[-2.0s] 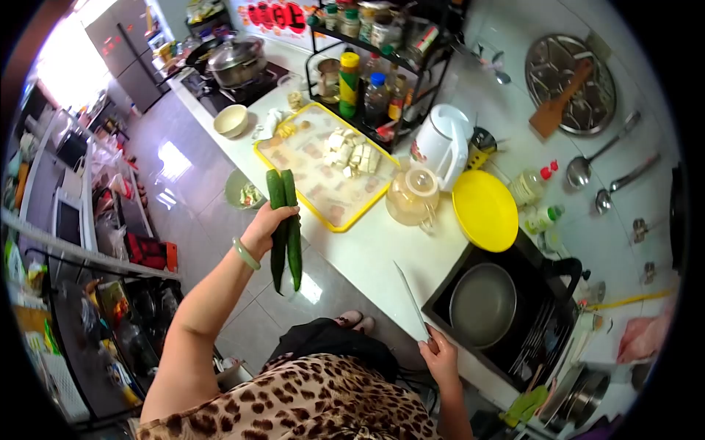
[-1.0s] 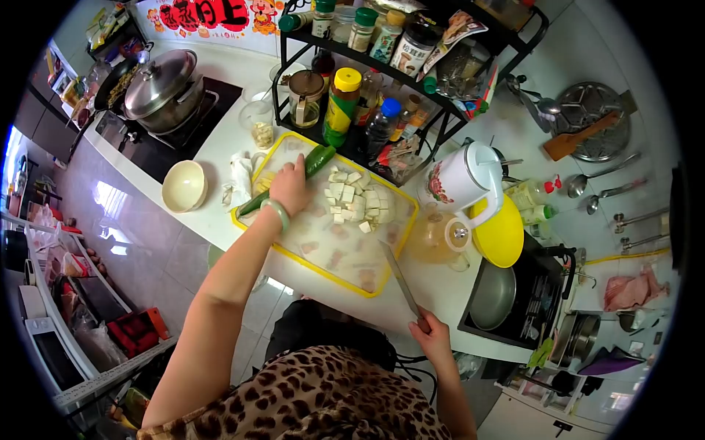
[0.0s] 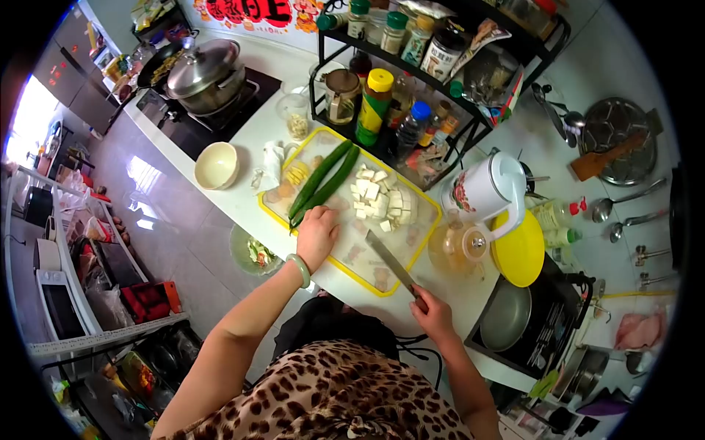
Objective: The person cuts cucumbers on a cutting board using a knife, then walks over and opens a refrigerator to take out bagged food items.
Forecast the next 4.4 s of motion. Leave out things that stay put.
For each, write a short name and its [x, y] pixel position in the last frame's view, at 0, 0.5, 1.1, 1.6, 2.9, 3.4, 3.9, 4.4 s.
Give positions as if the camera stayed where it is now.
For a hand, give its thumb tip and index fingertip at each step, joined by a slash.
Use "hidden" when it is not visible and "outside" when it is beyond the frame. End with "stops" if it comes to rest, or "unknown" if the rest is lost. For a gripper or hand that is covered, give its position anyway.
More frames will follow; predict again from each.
steel kitchen knife: [392, 264] [417, 253] [378, 248] [370, 250] [366, 240] [376, 210] [367, 238] [352, 234]
green cucumber: [331, 187] [330, 186] [317, 260] [312, 258] [319, 257] [323, 243] [325, 259] [323, 260]
left hand: [333, 226]/[337, 212] [327, 194]/[328, 176] [306, 266]/[322, 255] [306, 266]/[323, 254] [311, 266]/[328, 249] [313, 257]/[329, 236] [319, 271]/[331, 250] [318, 268]/[333, 250]
right hand: [413, 305]/[416, 285] [425, 296]/[431, 275] [411, 276]/[418, 270] [403, 270]/[409, 265] [396, 264]/[405, 264] [400, 246]/[408, 248] [397, 264]/[408, 265] [380, 259]/[390, 259]

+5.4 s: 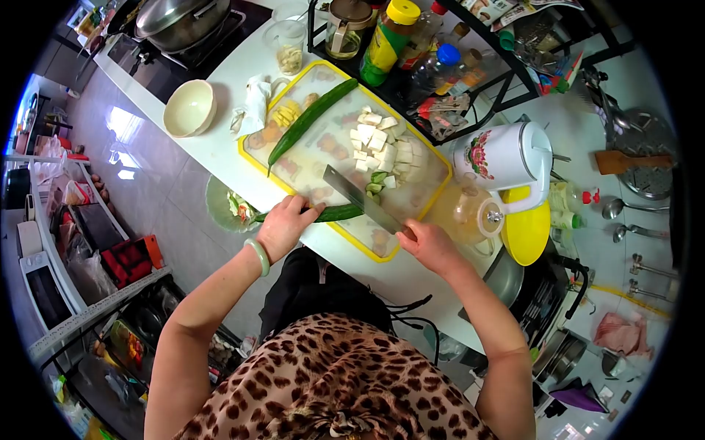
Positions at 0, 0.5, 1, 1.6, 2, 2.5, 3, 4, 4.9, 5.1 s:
steel kitchen knife: [366, 203] [381, 175] [377, 196] [353, 184] [385, 184] [376, 199] [374, 171] [355, 176] [352, 182] [362, 172]
green cucumber: [313, 214] [314, 208] [318, 205] [317, 207] [324, 202] stops
left hand: [304, 221]/[322, 207] [309, 213]/[324, 197] [310, 212]/[325, 195] [310, 212]/[325, 199] [318, 211]/[332, 195] [315, 209]/[329, 194] [312, 216]/[327, 201] [316, 213]/[332, 200] [313, 206]/[325, 194] [309, 212]/[326, 198]
right hand: [399, 236]/[410, 235] [403, 218]/[413, 222] [403, 238]/[413, 240] [377, 222]/[388, 224] [409, 226]/[419, 228] [401, 239]/[411, 240] [396, 214]/[405, 217] [380, 213]/[390, 218] [374, 219]/[386, 221] [382, 211]/[391, 214]

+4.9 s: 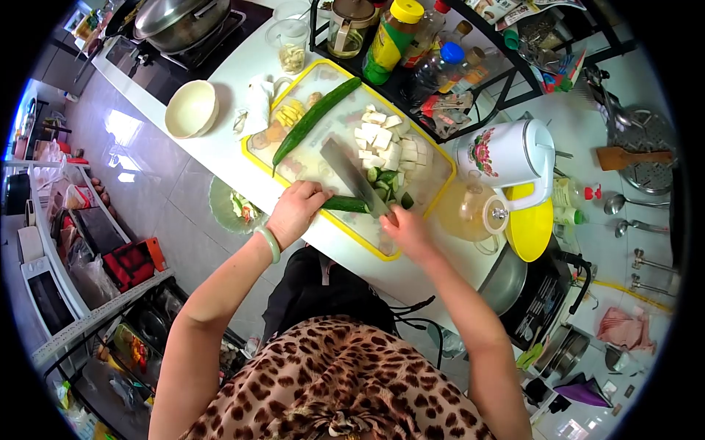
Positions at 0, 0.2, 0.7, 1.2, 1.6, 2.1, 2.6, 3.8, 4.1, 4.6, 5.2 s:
steel kitchen knife: [356, 181] [366, 171] [374, 189] [350, 182] [380, 172] [367, 189] [378, 162] [373, 159] [372, 176] [351, 183] [369, 170]
green cucumber: [327, 202] [328, 207] [332, 201] [330, 203] [340, 195] [338, 201] [346, 193] [341, 190] [343, 202] [340, 200] [347, 202]
left hand: [317, 206]/[329, 194] [314, 212]/[331, 198] [323, 209]/[332, 192] [320, 208]/[332, 196] [326, 199]/[335, 187] [327, 207]/[336, 197] [336, 202]/[342, 192] [333, 198]/[336, 186] [332, 211]/[336, 197] [330, 208]/[337, 197] [336, 210]/[340, 197]
right hand: [379, 219]/[390, 220] [387, 210]/[395, 213] [402, 230]/[415, 235] [374, 219]/[386, 220] [405, 215]/[417, 224] [394, 229]/[406, 232] [403, 207]/[413, 211] [394, 204]/[404, 210] [399, 219]/[411, 223] [384, 219]/[397, 218] [397, 215]/[409, 222]

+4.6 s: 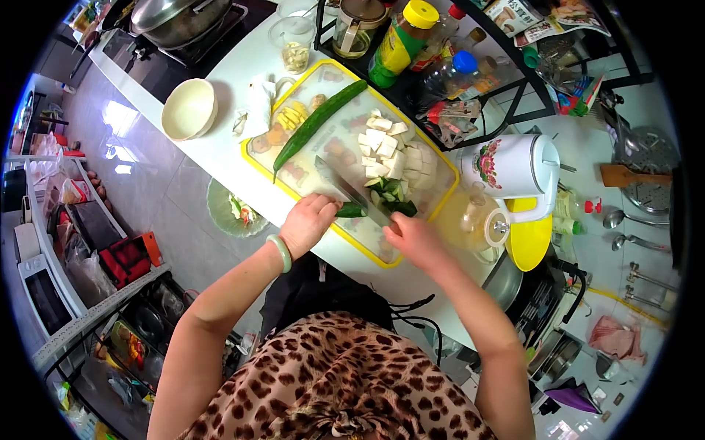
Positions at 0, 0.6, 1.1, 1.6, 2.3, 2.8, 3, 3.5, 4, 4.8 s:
steel kitchen knife: [354, 192] [373, 181] [361, 196] [371, 166] [355, 194] [371, 168] [364, 189] [340, 189] [363, 183] [340, 190]
right hand: [386, 230]/[399, 229] [399, 228]/[410, 234] [390, 237]/[402, 239] [392, 213]/[402, 220] [383, 234]/[394, 235] [397, 218]/[407, 223] [392, 233]/[405, 237] [368, 225]/[379, 226] [390, 230]/[399, 232] [369, 227]/[381, 226]

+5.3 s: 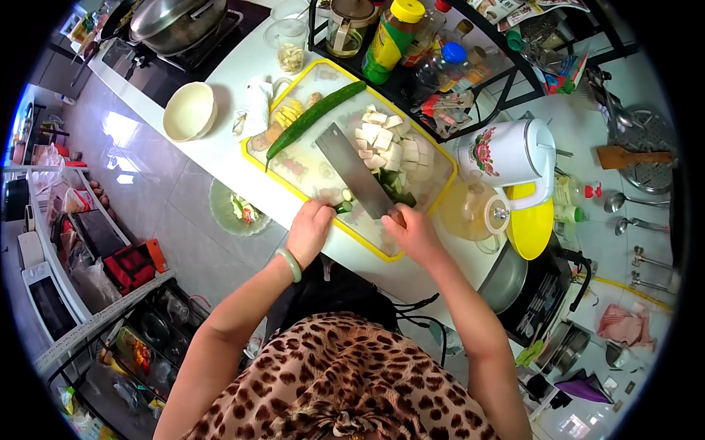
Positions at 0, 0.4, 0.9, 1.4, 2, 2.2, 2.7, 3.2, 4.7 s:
steel kitchen knife: [356, 174] [349, 191] [347, 172] [360, 229] [380, 202] [376, 205] [364, 213] [377, 180] [354, 184]
green cucumber: [340, 207] [340, 209] [299, 212] hidden hidden hidden hidden hidden hidden
green cucumber: [311, 117] [311, 117] [311, 117] [311, 117] [323, 106] [327, 113] [253, 186] [304, 208] [296, 201]
left hand: [330, 219]/[332, 212] [331, 219]/[335, 210] [299, 219]/[297, 211] [266, 159]/[266, 141] [320, 120]/[326, 95] [319, 129]/[326, 102] [243, 211]/[244, 185] [299, 216]/[313, 197] [300, 206]/[312, 193]
right hand: [384, 218]/[397, 222] [375, 233]/[388, 236] [373, 216]/[381, 219] [397, 256]/[403, 252] [407, 242]/[413, 242] [403, 244]/[409, 240] [392, 241]/[401, 240] [403, 218]/[416, 223] [388, 221]/[398, 222]

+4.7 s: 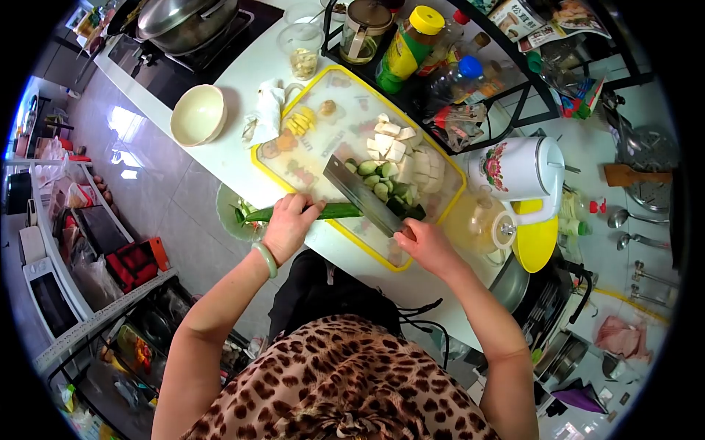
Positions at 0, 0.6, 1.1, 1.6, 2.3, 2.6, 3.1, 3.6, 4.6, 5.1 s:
steel kitchen knife: [365, 198] [368, 178] [360, 205] [371, 170] [360, 199] [348, 181] [361, 189] [345, 193] [352, 199] [365, 167]
left hand: [309, 218]/[321, 205] [297, 227]/[321, 211] [301, 224]/[318, 210] [301, 211]/[322, 196] [304, 225]/[329, 206] [303, 223]/[328, 209] [309, 227]/[336, 212] [309, 228]/[331, 208] [307, 229]/[334, 215] [315, 215]/[334, 196]
right hand: [397, 236]/[407, 236] [393, 223]/[402, 226] [394, 241]/[404, 242] [389, 217]/[396, 223] [394, 234]/[405, 236] [372, 218]/[384, 223] [392, 231]/[403, 234] [376, 226]/[389, 230] [386, 234]/[398, 235] [389, 215]/[398, 221]

